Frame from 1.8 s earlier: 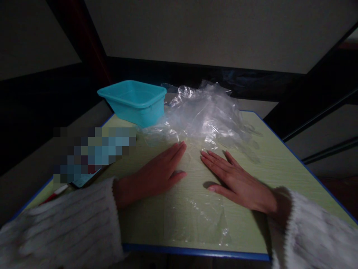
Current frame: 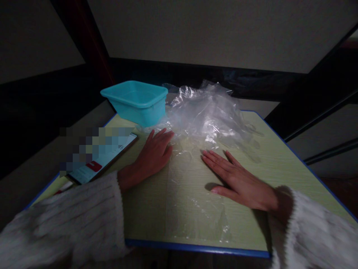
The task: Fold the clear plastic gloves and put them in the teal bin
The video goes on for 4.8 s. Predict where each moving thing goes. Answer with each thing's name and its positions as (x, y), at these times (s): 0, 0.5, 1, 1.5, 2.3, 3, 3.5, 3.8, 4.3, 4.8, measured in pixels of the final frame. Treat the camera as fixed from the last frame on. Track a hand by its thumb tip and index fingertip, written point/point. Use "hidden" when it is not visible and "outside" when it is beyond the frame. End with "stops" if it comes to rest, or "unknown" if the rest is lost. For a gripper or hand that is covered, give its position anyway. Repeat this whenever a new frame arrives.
clear plastic glove: (195, 185) (195, 185) (196, 187) (197, 189) (194, 188) (193, 188) (195, 183) (198, 180) (200, 181) (201, 180)
left hand: (170, 146)/(175, 136) (170, 144)/(175, 136) (171, 147)/(178, 141) (174, 155)/(181, 151) (167, 227)/(174, 240) (168, 229)/(171, 231) (161, 210)/(183, 179) (170, 218)/(196, 175) (184, 188)/(195, 176) (186, 189)/(193, 179)
right hand: (209, 191)/(200, 157) (209, 193)/(199, 165) (221, 235)/(198, 198) (218, 234)/(198, 207) (217, 226)/(214, 223) (217, 222)/(222, 226) (219, 207)/(222, 211) (221, 187)/(223, 191) (223, 216)/(216, 198) (225, 181)/(215, 179)

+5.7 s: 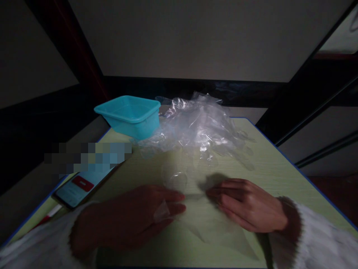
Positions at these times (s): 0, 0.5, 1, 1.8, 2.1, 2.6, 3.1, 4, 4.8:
clear plastic glove: (197, 200) (195, 196) (190, 182) (191, 180) (192, 183) (190, 180) stops
left hand: (175, 217)/(185, 217) (171, 202)/(182, 212) (179, 173)/(182, 185) (170, 198)/(168, 153) (173, 205)/(174, 157) (169, 193)/(168, 151) (172, 201)/(174, 154) (166, 196)/(173, 158) (158, 180)/(169, 153)
right hand: (219, 204)/(212, 208) (223, 215)/(219, 221) (210, 196)/(215, 199) (210, 190)/(210, 185) (210, 192)/(210, 185) (212, 194)/(208, 169) (211, 190)/(206, 182) (181, 259)/(170, 214) (181, 254)/(171, 216)

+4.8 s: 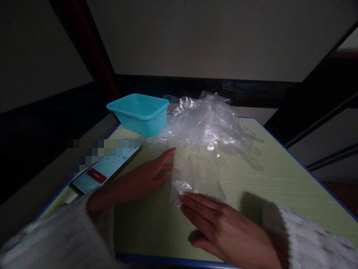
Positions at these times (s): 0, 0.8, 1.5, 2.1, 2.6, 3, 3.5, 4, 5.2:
left hand: (167, 175)/(177, 150) (165, 155)/(168, 141) (179, 172)/(177, 153) (177, 187)/(177, 158) (177, 205)/(181, 159) (177, 206)/(181, 162) (175, 208)/(172, 161) (175, 207)/(171, 162) (178, 204)/(175, 166)
right hand: (189, 246)/(179, 210) (189, 243)/(179, 210) (190, 239)/(181, 214) (190, 240)/(180, 213) (190, 239)/(180, 213) (189, 238)/(180, 212) (195, 214)/(185, 205) (196, 212)/(187, 204) (198, 211)/(187, 203)

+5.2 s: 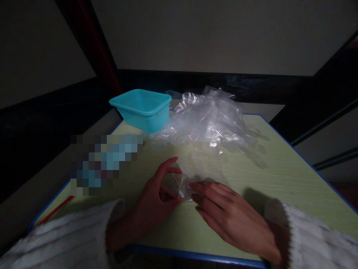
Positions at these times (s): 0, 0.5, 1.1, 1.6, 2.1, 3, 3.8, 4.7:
left hand: (180, 199)/(177, 162) (183, 182)/(174, 157) (183, 163)/(178, 145) (167, 166)/(165, 142) (172, 166)/(181, 149) (169, 164)/(178, 147) (180, 153)/(179, 155) (184, 177)/(185, 159)
right hand: (200, 206)/(189, 198) (202, 205)/(190, 197) (193, 237)/(183, 207) (193, 242)/(183, 209) (190, 237)/(181, 198) (180, 238)/(173, 192) (223, 154)/(221, 157) (228, 190)/(221, 174)

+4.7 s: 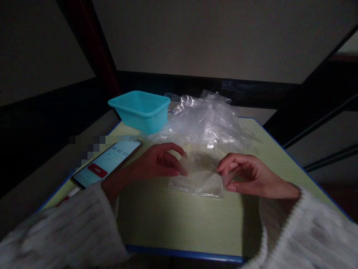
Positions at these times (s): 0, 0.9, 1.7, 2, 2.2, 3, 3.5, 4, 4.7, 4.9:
clear plastic glove: (197, 173) (194, 202) (194, 204) (195, 202) (195, 203) (194, 214) stops
left hand: (183, 177)/(184, 160) (178, 182)/(188, 161) (182, 196)/(194, 163) (186, 230)/(199, 189) (186, 231)/(200, 197) outside/(200, 206) (164, 225)/(179, 195) (159, 208)/(173, 200) (161, 205)/(171, 204) (161, 205)/(172, 204)
right hand: (224, 189)/(218, 174) (195, 229)/(179, 196) (198, 221)/(185, 192) (207, 199)/(200, 190) (209, 193)/(204, 190) (226, 253)/(206, 208) outside/(200, 237) (228, 260)/(209, 236) (224, 261)/(208, 235) (220, 265)/(202, 238)

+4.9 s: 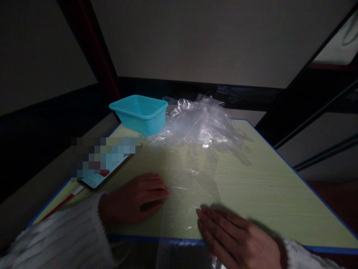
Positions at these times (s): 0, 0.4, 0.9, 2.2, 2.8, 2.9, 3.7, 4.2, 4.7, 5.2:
clear plastic glove: (189, 207) (192, 206) (192, 206) (194, 204) (194, 201) (194, 198) (196, 169) stops
left hand: (161, 198)/(170, 198) (160, 209)/(172, 195) (163, 217)/(173, 202) (164, 211)/(177, 199) (167, 196)/(175, 198) (168, 194)/(176, 194) (177, 167)/(174, 176) (176, 164)/(172, 167) (174, 163)/(169, 158) (172, 177)/(166, 148)
right hand: (213, 246)/(198, 227) (223, 236)/(199, 218) (209, 256)/(192, 249) (226, 227)/(210, 207) (227, 214)/(209, 204) (226, 213)/(209, 205) (214, 179)/(217, 190) (211, 172)/(218, 184) (210, 170)/(209, 169) (211, 176)/(213, 160)

